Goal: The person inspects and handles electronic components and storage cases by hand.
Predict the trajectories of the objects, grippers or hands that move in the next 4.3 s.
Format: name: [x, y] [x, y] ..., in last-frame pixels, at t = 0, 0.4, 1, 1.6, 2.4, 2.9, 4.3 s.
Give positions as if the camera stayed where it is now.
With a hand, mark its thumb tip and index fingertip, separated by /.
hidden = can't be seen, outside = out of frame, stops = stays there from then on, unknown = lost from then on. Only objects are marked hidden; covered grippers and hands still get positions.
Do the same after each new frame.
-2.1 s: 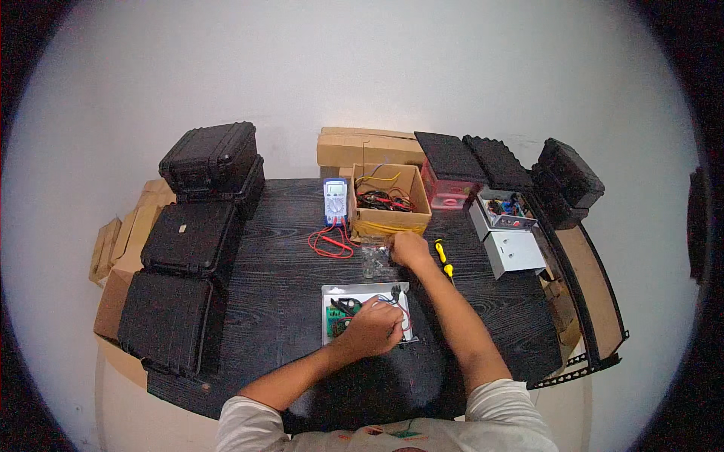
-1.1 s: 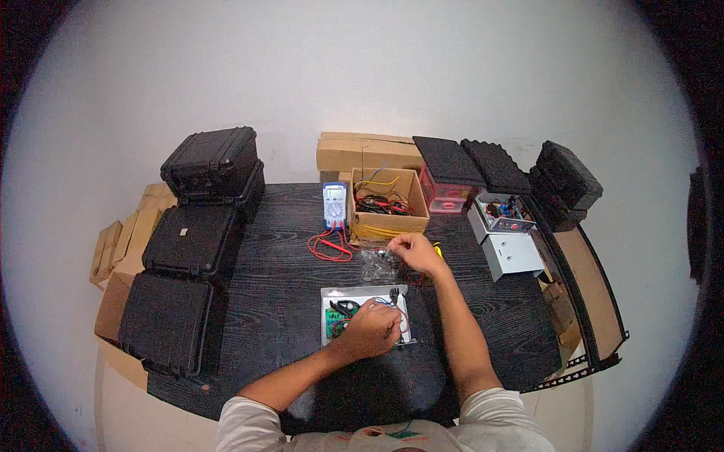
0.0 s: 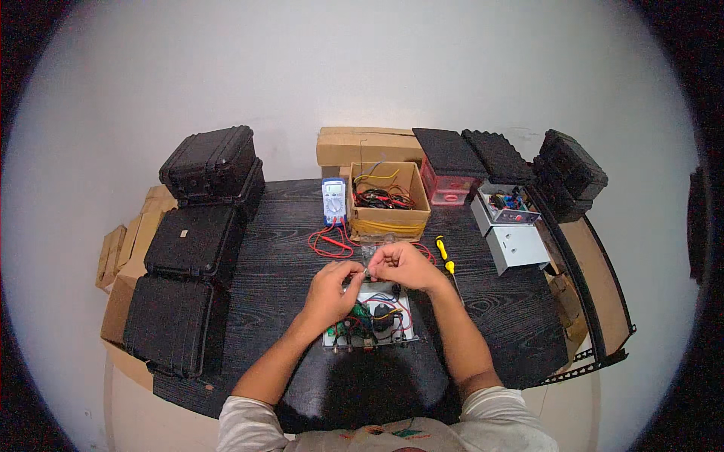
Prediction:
right hand: [371, 271]/[370, 272] [372, 271]/[371, 271] [370, 269]/[367, 268] [395, 239]/[396, 237] [382, 249]/[382, 247] [383, 260]/[378, 259] [378, 261]/[376, 258]

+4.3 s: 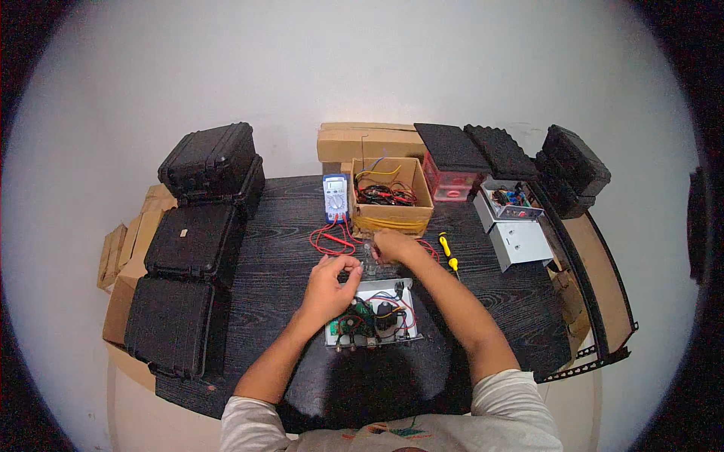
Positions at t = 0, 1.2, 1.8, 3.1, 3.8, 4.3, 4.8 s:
small metal fastener: hidden [376, 241] [365, 267] [363, 267] [364, 268] [366, 267] hidden
right hand: [380, 258]/[378, 255] [381, 244]/[381, 238] [368, 264]/[367, 257] [368, 266]/[362, 263] [370, 269]/[368, 264] [370, 268]/[366, 263] [391, 286]/[386, 273]

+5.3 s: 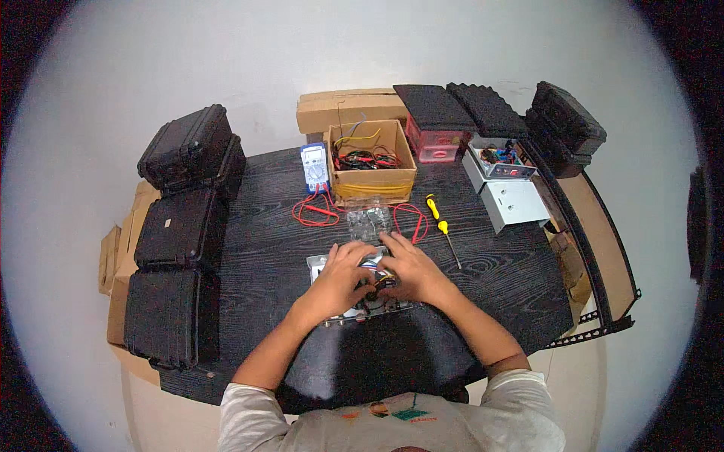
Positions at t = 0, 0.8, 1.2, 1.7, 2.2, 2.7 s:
left hand: [368, 289]/[370, 281] [372, 298]/[373, 287] [374, 309]/[374, 289] [364, 327]/[370, 296] stops

